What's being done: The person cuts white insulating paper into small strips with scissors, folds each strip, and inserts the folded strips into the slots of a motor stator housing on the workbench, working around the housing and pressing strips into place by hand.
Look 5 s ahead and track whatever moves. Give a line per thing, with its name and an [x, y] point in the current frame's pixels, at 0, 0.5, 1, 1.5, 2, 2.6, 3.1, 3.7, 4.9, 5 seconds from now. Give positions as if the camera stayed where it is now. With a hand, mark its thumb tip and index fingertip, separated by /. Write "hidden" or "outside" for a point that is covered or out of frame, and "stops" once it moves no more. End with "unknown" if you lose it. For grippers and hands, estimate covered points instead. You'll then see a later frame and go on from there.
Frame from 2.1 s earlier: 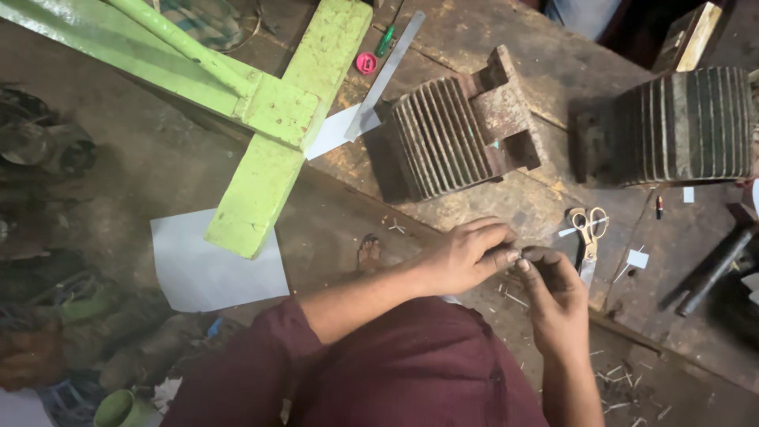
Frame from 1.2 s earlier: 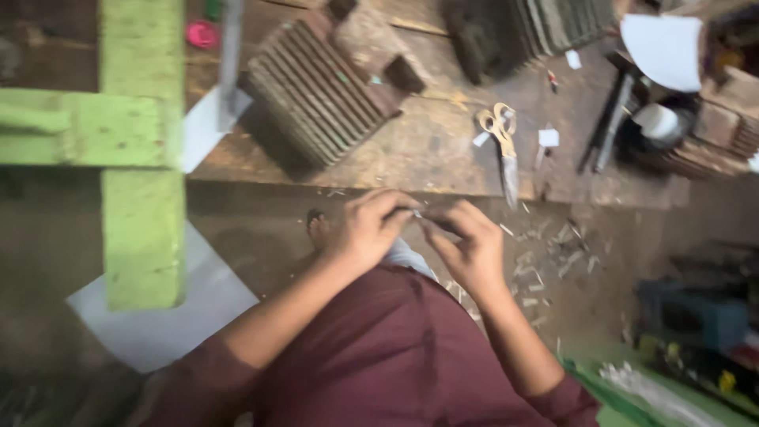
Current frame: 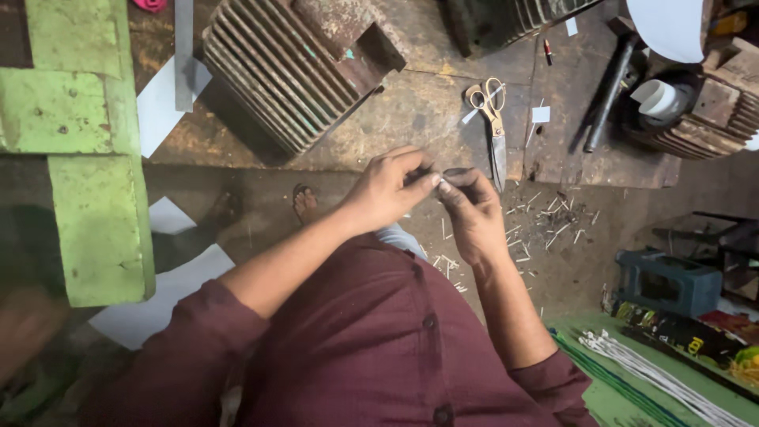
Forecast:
folded white paper strip: [436, 180] [390, 112] [399, 120] [401, 120] [399, 121] [420, 133] [442, 147] [403, 116] [445, 146] [429, 151]
brass-handled scissors: [495, 122] [498, 122] [452, 128] [444, 140] [453, 135] [463, 163] [473, 171] [457, 158] [472, 127] [472, 127]
left hand: [433, 179]/[428, 168] [420, 141]/[423, 132] [414, 161]/[423, 133] [414, 165]/[423, 136] [413, 168]/[422, 138] [425, 157]/[441, 147] [441, 145]/[435, 138] [411, 162]/[421, 138] [428, 133]/[428, 115] [417, 138]/[414, 122]
right hand: [444, 188]/[447, 183] [486, 121]/[507, 99] [445, 137]/[453, 124] [444, 150]/[446, 139] [446, 142]/[447, 128] [453, 141]/[445, 146] [450, 155]/[453, 152] [446, 142]/[448, 132] [433, 157]/[452, 125] [422, 161]/[436, 131]

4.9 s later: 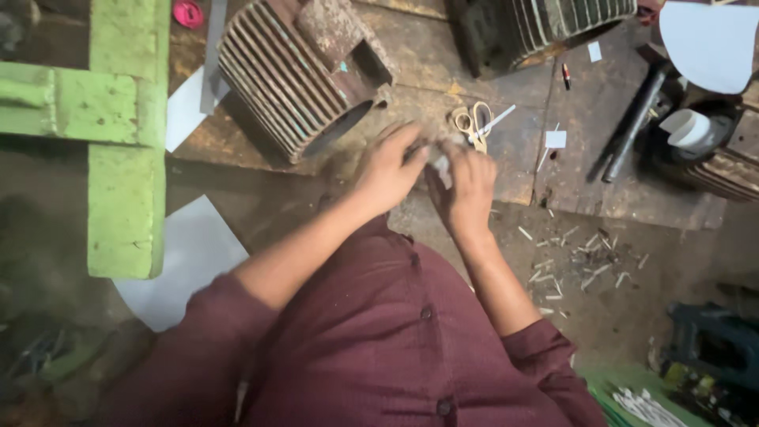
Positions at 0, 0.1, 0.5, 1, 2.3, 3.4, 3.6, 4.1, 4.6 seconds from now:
folded white paper strip: [439, 163] [421, 166] [367, 162] hidden hidden hidden hidden hidden hidden
rusty finned stator housing with green paint flecks: [305, 71] [305, 71] [305, 71] [303, 79] [308, 81] [371, 88] [383, 97] [301, 102] [331, 114]
left hand: [423, 148]/[424, 131] [409, 152]/[407, 136] [332, 143]/[331, 135] [237, 84]/[220, 48] [241, 70]/[227, 40] [293, 109]/[286, 80] [300, 125]/[309, 99] [228, 104]/[248, 94] [330, 165]/[319, 147]
right hand: [429, 173]/[445, 142] [416, 176]/[427, 146] [367, 174]/[369, 147] [344, 136]/[352, 122] [359, 144]/[356, 124] [423, 129]/[416, 123] [418, 151]/[414, 141] [364, 152]/[371, 115] [679, 220]/[675, 214]

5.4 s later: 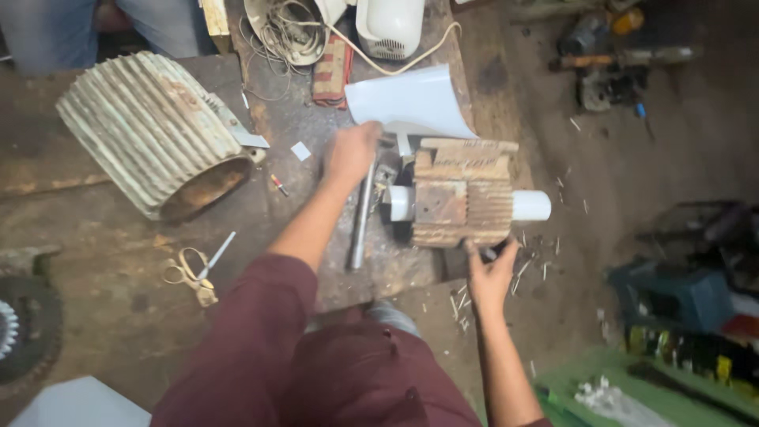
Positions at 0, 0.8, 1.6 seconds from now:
white insulating paper sheet with curved edge: [409, 104] [79, 245] [148, 243]
left hand: [377, 125]/[377, 114] [114, 294]/[106, 291] [429, 237]/[407, 228]

